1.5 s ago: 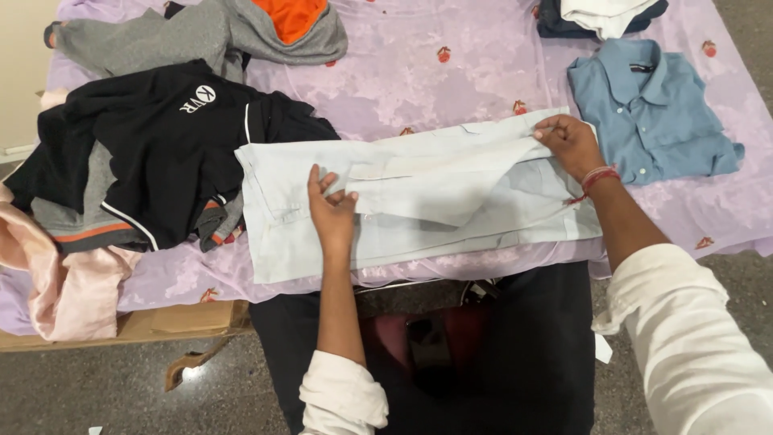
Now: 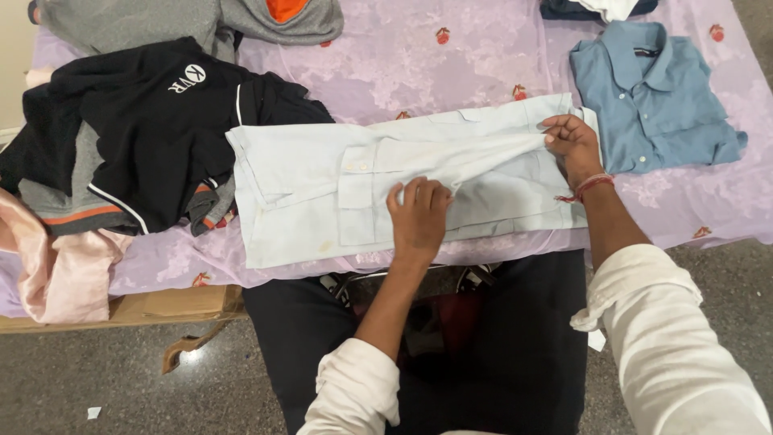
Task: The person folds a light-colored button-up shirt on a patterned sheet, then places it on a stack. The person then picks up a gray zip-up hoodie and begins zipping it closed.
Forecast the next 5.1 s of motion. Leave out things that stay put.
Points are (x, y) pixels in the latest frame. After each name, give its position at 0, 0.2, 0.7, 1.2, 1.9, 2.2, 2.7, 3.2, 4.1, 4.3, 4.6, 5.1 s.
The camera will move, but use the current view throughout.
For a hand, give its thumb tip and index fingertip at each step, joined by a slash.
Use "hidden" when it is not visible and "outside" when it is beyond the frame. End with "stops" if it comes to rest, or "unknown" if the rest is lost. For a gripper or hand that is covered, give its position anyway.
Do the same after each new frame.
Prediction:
left hand: (450, 198)/(443, 195) (445, 204)/(440, 202) (393, 186)/(385, 175) (359, 174)/(349, 168) (465, 218)/(457, 199) (445, 200)/(450, 185) (443, 211)/(442, 186) (361, 184)/(335, 162) (352, 150)/(343, 157) (322, 134)/(318, 121) (305, 125)/(296, 121) (318, 187)/(321, 156)
right hand: (545, 140)/(544, 127) (550, 141)/(550, 124) (548, 145)/(543, 131) (544, 150)/(538, 139) (546, 151)/(541, 133) (548, 149)/(541, 138) (542, 151)/(540, 134) (536, 145)/(535, 140) (527, 142)/(530, 142) (526, 140)/(531, 142) (515, 147)/(526, 120) (513, 146)/(532, 118)

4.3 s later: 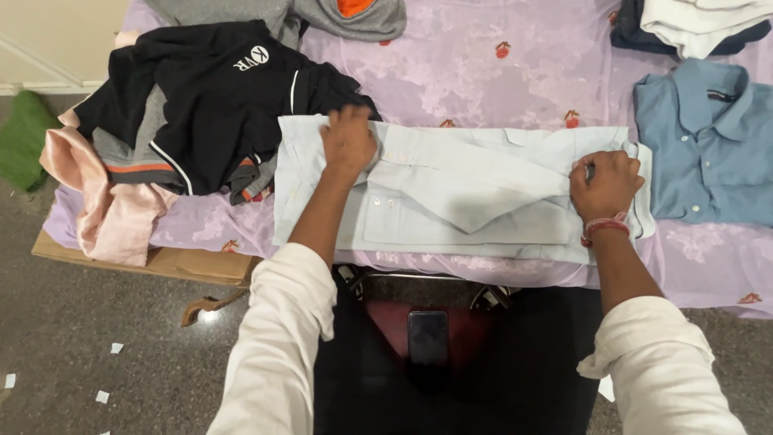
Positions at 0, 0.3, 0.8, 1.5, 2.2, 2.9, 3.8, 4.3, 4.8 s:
left hand: (369, 129)/(368, 115) (354, 117)/(346, 112) (357, 180)/(364, 150) (372, 163)/(360, 158) (409, 162)/(390, 137) (338, 186)/(335, 175) (361, 174)/(365, 163) (309, 174)/(309, 165) (295, 132)/(279, 134)
right hand: (576, 169)/(581, 171) (563, 174)/(581, 148) (561, 172)/(587, 147) stops

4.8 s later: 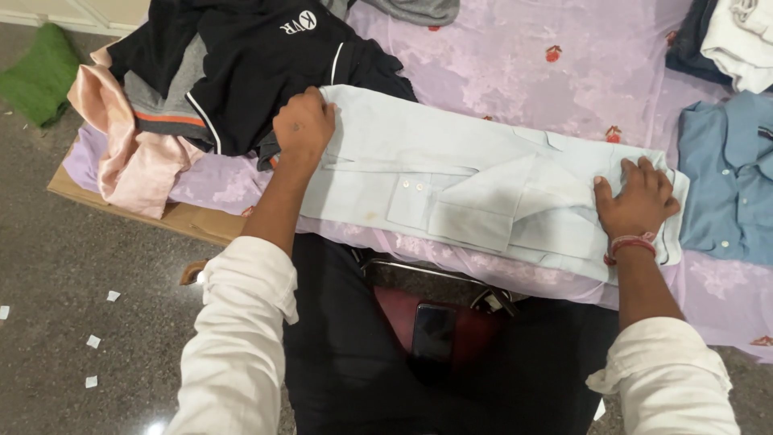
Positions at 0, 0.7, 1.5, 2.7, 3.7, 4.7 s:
left hand: (334, 109)/(318, 107) (333, 106)/(317, 101) (322, 80)/(308, 71) (479, 254)/(483, 246) (413, 160)/(394, 122) (485, 225)/(503, 207)
right hand: (597, 185)/(625, 165) (597, 184)/(625, 163) (596, 184)/(624, 164) (604, 193)/(632, 172) (597, 201)/(607, 201) (614, 186)/(623, 200)

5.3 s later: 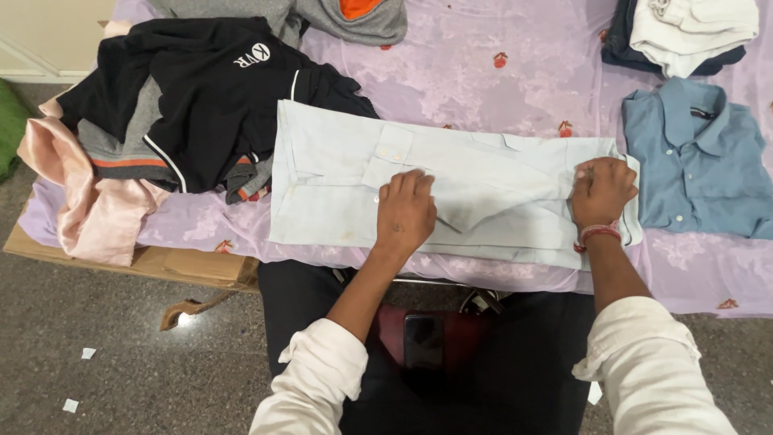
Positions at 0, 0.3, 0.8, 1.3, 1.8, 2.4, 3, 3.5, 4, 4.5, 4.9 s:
pale mint button-up shirt: (453, 192) (458, 192) (446, 191) (465, 199) (465, 197) (492, 201) (508, 200) (514, 204) (512, 201) stops
left hand: (432, 205)/(429, 179) (423, 195)/(406, 163) (378, 188)/(371, 170) (324, 187)/(278, 183) (314, 183)/(290, 180) (388, 173)/(383, 147) (415, 199)/(407, 172) (430, 219)/(434, 173) (441, 210)/(433, 173) (465, 210)/(451, 170) (469, 223)/(462, 186)
right hand: (577, 179)/(580, 173) (567, 182)/(577, 173) (465, 179)/(463, 147) (389, 210)/(393, 175) (387, 213)/(392, 179) (394, 216)/(398, 184) (401, 225)/(407, 193) (406, 235)/(412, 199) (438, 215)/(452, 180) (444, 200)/(450, 170) (496, 167)/(512, 123)

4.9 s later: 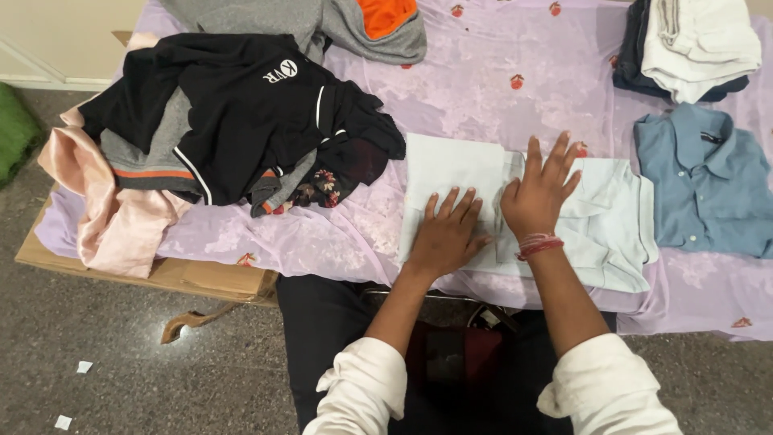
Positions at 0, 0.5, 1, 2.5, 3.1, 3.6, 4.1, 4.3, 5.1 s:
pale mint button-up shirt: (527, 216) (529, 216) (535, 220) (619, 235) (619, 235) (623, 239) (618, 232) (635, 235) (629, 263)
left hand: (486, 238)/(479, 201) (436, 214)/(425, 179) (416, 216)/(389, 195) (602, 241)/(610, 208) (590, 257)/(596, 221) (558, 222)/(548, 192) (565, 229)/(536, 203) (602, 228)/(583, 202) (634, 345)/(661, 324)
right hand: (513, 184)/(530, 142) (455, 200)/(473, 168) (455, 254)/(481, 218) (618, 273)/(610, 252) (639, 283)/(648, 270) (638, 300)/(651, 296) (575, 245)/(601, 229) (604, 245)/(623, 228) (620, 298)/(587, 265)

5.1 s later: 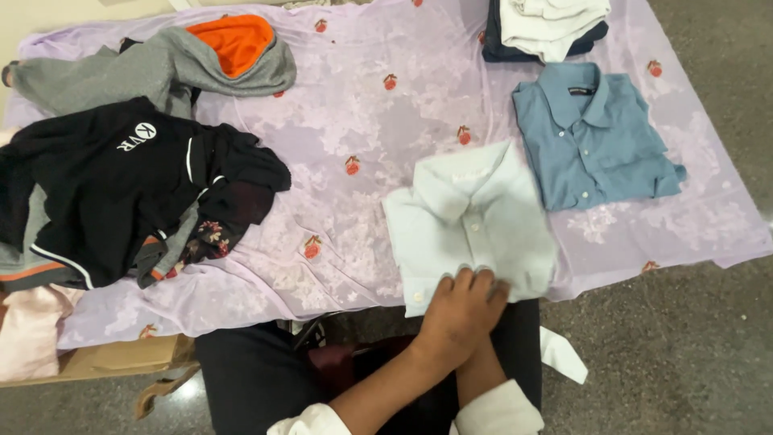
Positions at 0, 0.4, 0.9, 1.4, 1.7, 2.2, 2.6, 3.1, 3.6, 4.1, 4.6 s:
pale mint button-up shirt: (471, 230) (471, 235) (503, 241) (641, 102) (605, 136) (603, 133) (625, 118) (594, 143) (603, 139) (599, 136) (601, 132)
left hand: (490, 307)/(504, 281) (463, 292)/(468, 264) (465, 274)/(445, 237) (574, 157)/(553, 110) (552, 181)/(533, 148) (557, 168)/(541, 143) (565, 148)/(558, 110) (551, 169)/(542, 148) (555, 123)/(547, 79) (538, 137)/(532, 94) (540, 186)/(521, 132)
right hand: (475, 264)/(444, 242) (474, 233)/(445, 214) (518, 226)/(487, 203) (670, 163)/(632, 134) (700, 185)/(667, 141) (695, 153)/(657, 127) (700, 129)/(676, 101) (658, 164)/(642, 147) (647, 163)/(639, 148) (651, 165)/(642, 146) (660, 158)/(649, 147)

